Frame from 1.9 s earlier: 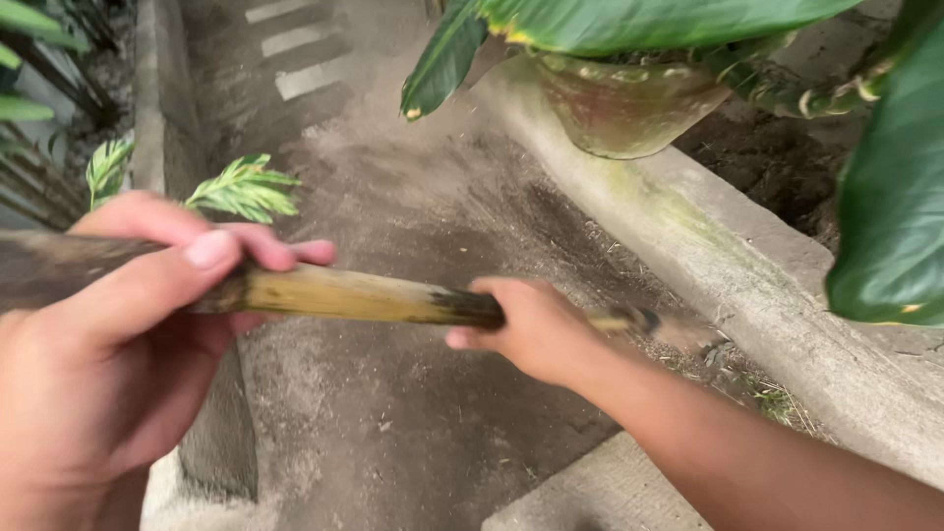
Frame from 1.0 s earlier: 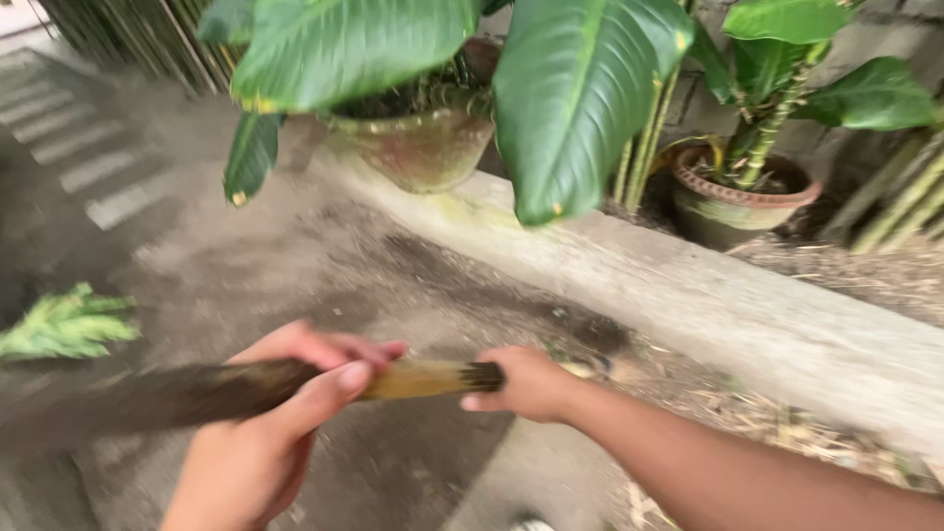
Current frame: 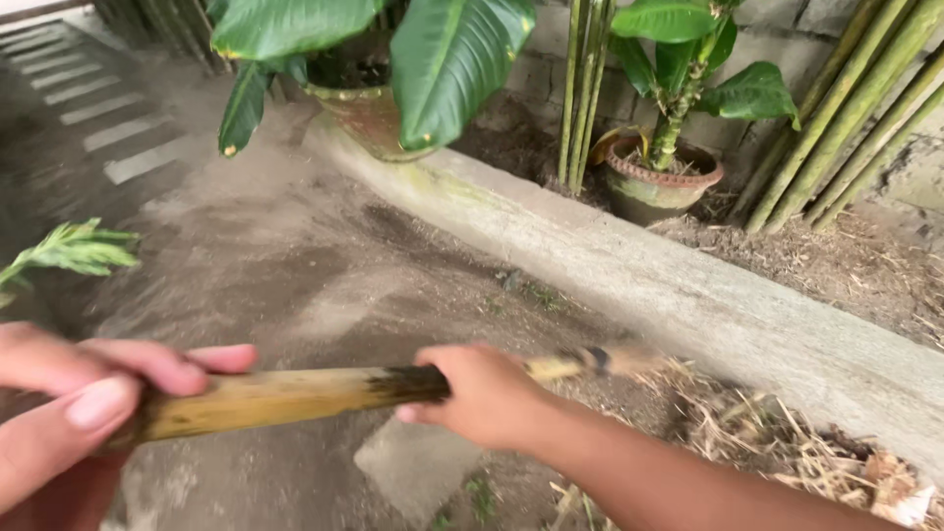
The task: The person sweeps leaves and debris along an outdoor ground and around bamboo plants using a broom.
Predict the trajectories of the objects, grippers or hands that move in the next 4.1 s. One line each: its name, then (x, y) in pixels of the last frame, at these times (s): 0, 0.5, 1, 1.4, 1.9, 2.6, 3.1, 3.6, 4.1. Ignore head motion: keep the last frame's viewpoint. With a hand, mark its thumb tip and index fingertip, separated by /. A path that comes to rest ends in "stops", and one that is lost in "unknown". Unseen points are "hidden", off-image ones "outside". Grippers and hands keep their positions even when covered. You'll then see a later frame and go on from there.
bamboo-handled broom: (386, 386) outside outside outside outside outside outside outside outside
pile of dry leaves and debris: (789, 450) (789, 450) (789, 450) (789, 450) (789, 450) (789, 450) hidden outside outside
left hand: (110, 390)/(124, 411) outside outside unknown
right hand: (405, 423)/(428, 410) outside outside outside outside outside outside outside outside

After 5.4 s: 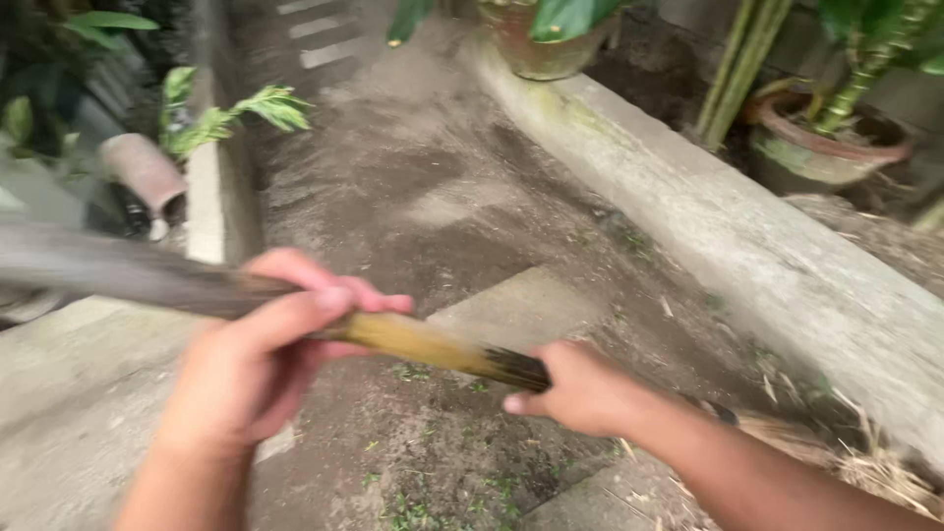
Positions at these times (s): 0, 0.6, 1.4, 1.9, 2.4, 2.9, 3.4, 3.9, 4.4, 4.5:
bamboo-handled broom: (487, 361) (526, 333) (466, 216) (594, 290) (526, 210) (643, 479) (623, 505) outside outside outside
pile of dry leaves and debris: (885, 469) (847, 432) (916, 509) outside outside outside outside outside outside outside
left hand: (330, 293)/(330, 293) (395, 294)/(389, 289) (357, 48)/(362, 66) (587, 81)/(566, 98) outside/(456, 13) (611, 220)/(594, 231) (558, 324)/(558, 347) outside outside outside
right hand: (511, 406)/(529, 397) (537, 374)/(557, 360) (480, 272)/(502, 269) (572, 335)/(589, 339) (519, 273)/(523, 258) outside outside/(642, 500) outside outside outside

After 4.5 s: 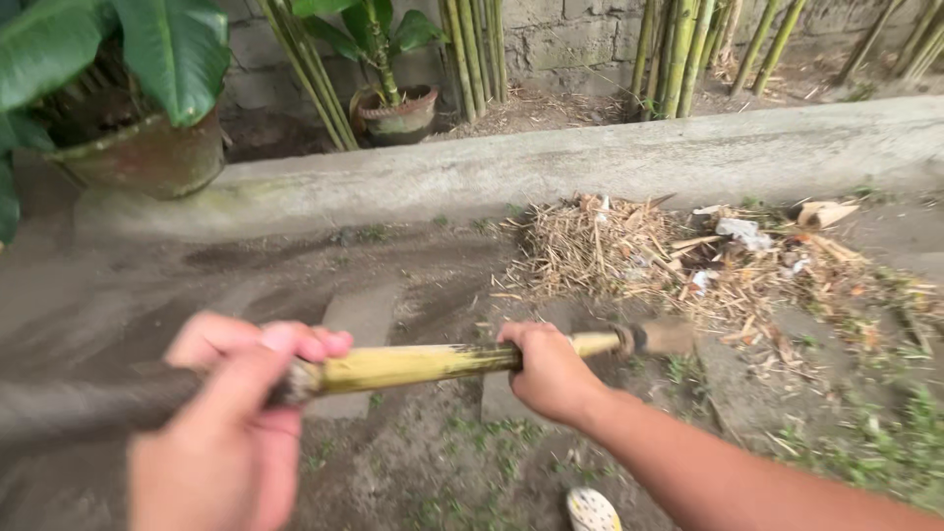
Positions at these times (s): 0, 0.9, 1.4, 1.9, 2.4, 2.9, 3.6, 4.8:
bamboo-handled broom: (475, 357) outside outside (645, 522) (654, 415) (722, 420) (772, 370) (891, 346)
left hand: (272, 341)/(268, 357) (401, 511)/(387, 527) outside outside outside (708, 483)/(700, 488) (758, 433)/(753, 444) outside
right hand: (528, 367)/(507, 354) outside/(578, 509) outside (673, 502)/(660, 471) (642, 398)/(624, 375) (700, 418)/(676, 395) (738, 366)/(712, 351) (791, 362)/(763, 353)

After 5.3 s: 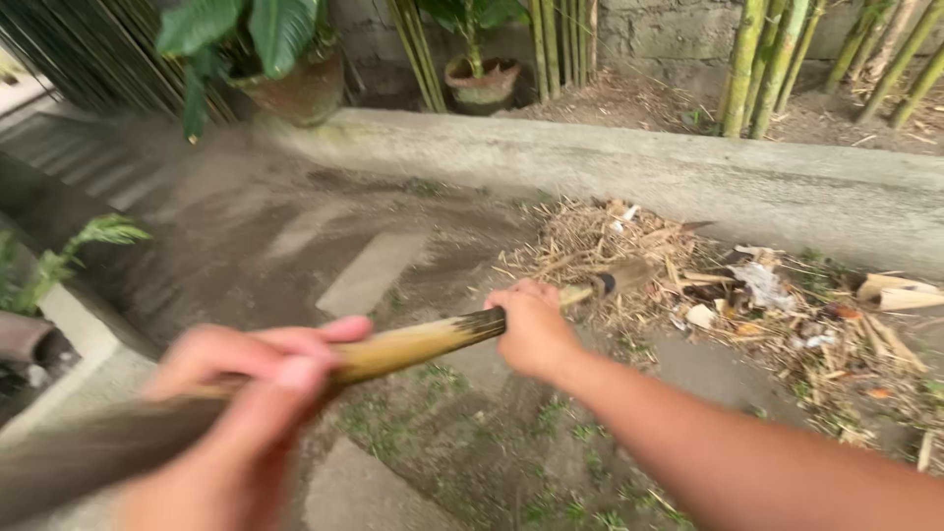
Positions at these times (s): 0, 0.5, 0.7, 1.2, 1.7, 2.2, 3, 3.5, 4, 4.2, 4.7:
bamboo-handled broom: (463, 329) (466, 348) (501, 348) (737, 471) (599, 330) (665, 323) (839, 419) (800, 350) outside outside outside
pile of dry leaves and debris: (634, 265) (653, 274) (650, 272) (657, 270) (657, 270) (815, 261) outside outside outside outside outside
crumpled white plastic scrap: (763, 285) (763, 285) (763, 285) (763, 285) (763, 285) (858, 291) (934, 327) stops
left hand: (302, 370)/(293, 383) (281, 356)/(271, 366) (372, 316)/(368, 320) (705, 415)/(680, 414) (505, 266)/(491, 272) (605, 300)/(588, 310) (796, 341)/(775, 357) (794, 365)/(778, 368) (907, 415)/(872, 421) outside outside
right hand: (514, 337)/(493, 323) (520, 352)/(500, 341) (554, 362)/(528, 345) (757, 488)/(728, 442) (640, 361)/(622, 345) (684, 351)/(650, 340) (841, 458)/(788, 421) (781, 366)/(747, 336) outside/(889, 465) outside (830, 513)/(798, 494)

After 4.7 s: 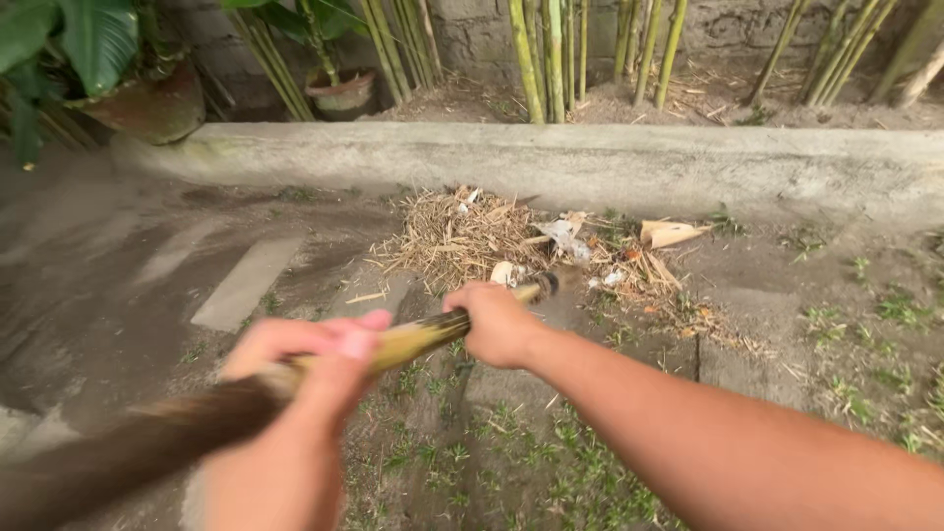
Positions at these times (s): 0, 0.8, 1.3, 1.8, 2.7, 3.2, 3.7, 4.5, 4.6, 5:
bamboo-handled broom: (434, 330) (659, 356) (656, 365) (661, 315) (649, 319) (786, 324) (791, 332) (628, 312) (625, 325) (596, 338)
pile of dry leaves and debris: (487, 240) (618, 218) (618, 218) (618, 218) (743, 178) (839, 142) (839, 142) (744, 150) (748, 150) (685, 166)
left hand: (357, 346)/(348, 359) (648, 344)/(638, 364) (621, 384)/(614, 403) (643, 314)/(632, 327) (669, 336)/(663, 355) (823, 282)/(812, 287) (791, 287)/(781, 298) (632, 323)/(634, 336) (633, 349)/(634, 367) (597, 367)/(596, 384)
right hand: (475, 334)/(457, 329) (663, 361)/(634, 356) (657, 369)/(632, 364) (662, 315)/(634, 309) (635, 321)/(614, 319) (766, 343)/(723, 330) (775, 357)/(740, 355) (619, 323)/(601, 321) (615, 332)/(596, 330) (590, 344)/(569, 342)

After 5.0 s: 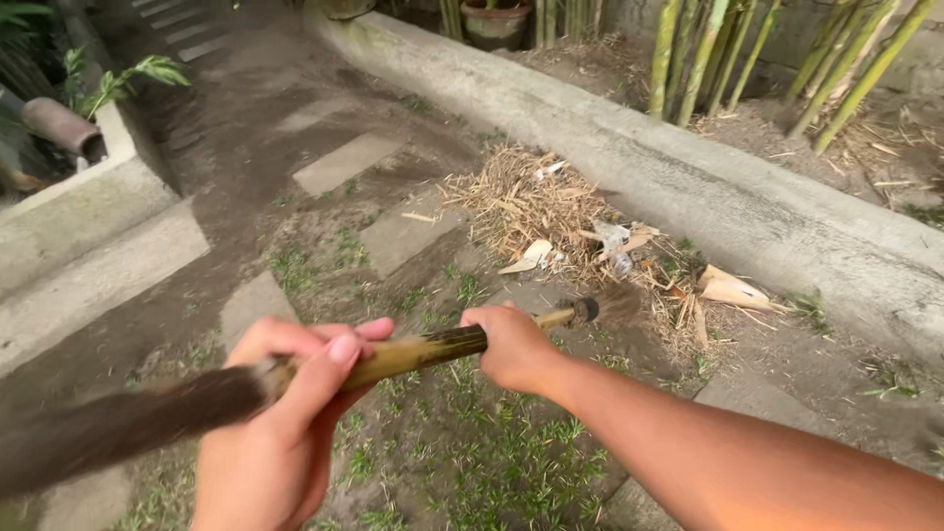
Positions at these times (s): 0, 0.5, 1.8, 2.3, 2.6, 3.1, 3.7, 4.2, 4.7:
bamboo-handled broom: (445, 344) (460, 309) (475, 200) (580, 229) (511, 159) (630, 211) (504, 200) (370, 108) (356, 115)
pile of dry leaves and debris: (546, 214) (522, 207) (580, 100) (584, 102) (612, 99) (534, 139) (534, 139) (466, 90) (459, 94)
large tan bamboo husk: (732, 289) (732, 289) (732, 289) (730, 223) (721, 140) (694, 137) (694, 137) (466, 32) (460, 43)
left hand: (337, 345)/(325, 357) (385, 287)/(373, 299) (400, 134)/(385, 159) (569, 168)/(559, 182) (428, 68)/(414, 84) (632, 143)/(620, 158) (462, 111)/(454, 121) (259, 13)/(248, 22) (258, 39)/(245, 48)
right hand: (487, 356)/(466, 343) (499, 320)/(482, 314) (501, 239)/(485, 236) (593, 262)/(587, 267) (534, 210)/(514, 207) (650, 255)/(625, 239) (528, 257)/(504, 235) (421, 168)/(403, 164) (392, 164)/(380, 158)

